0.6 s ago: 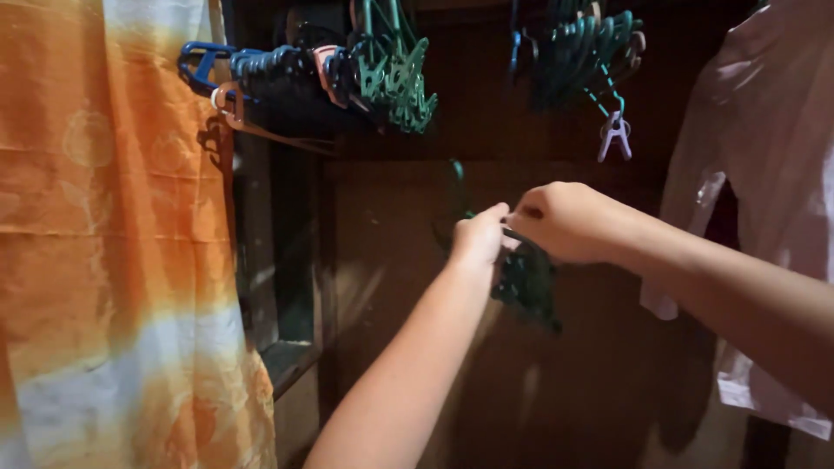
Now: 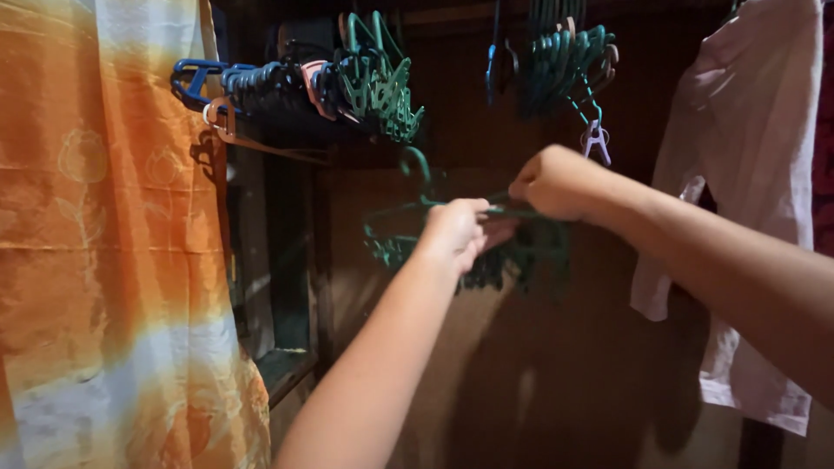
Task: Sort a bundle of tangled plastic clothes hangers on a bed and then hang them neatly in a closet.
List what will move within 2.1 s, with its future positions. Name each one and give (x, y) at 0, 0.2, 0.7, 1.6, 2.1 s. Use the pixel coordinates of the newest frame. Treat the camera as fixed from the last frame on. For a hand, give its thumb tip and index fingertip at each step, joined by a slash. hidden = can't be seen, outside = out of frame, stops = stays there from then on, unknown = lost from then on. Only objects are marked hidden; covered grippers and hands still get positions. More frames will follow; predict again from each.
green plastic clip hanger: (476, 244) (460, 239) (418, 261) (431, 276) (444, 281)
green plastic clip hanger: (459, 237) (443, 239) (502, 174) (501, 76) (403, 97)
left hand: (483, 202)/(493, 203) (455, 189)/(470, 191) (401, 219)/(412, 222) (405, 229)/(422, 228) (425, 229)/(436, 231)
right hand: (517, 194)/(517, 195) (517, 187)/(514, 187) (524, 123)/(531, 124) (499, 30)/(509, 24) (399, 48)/(416, 58)

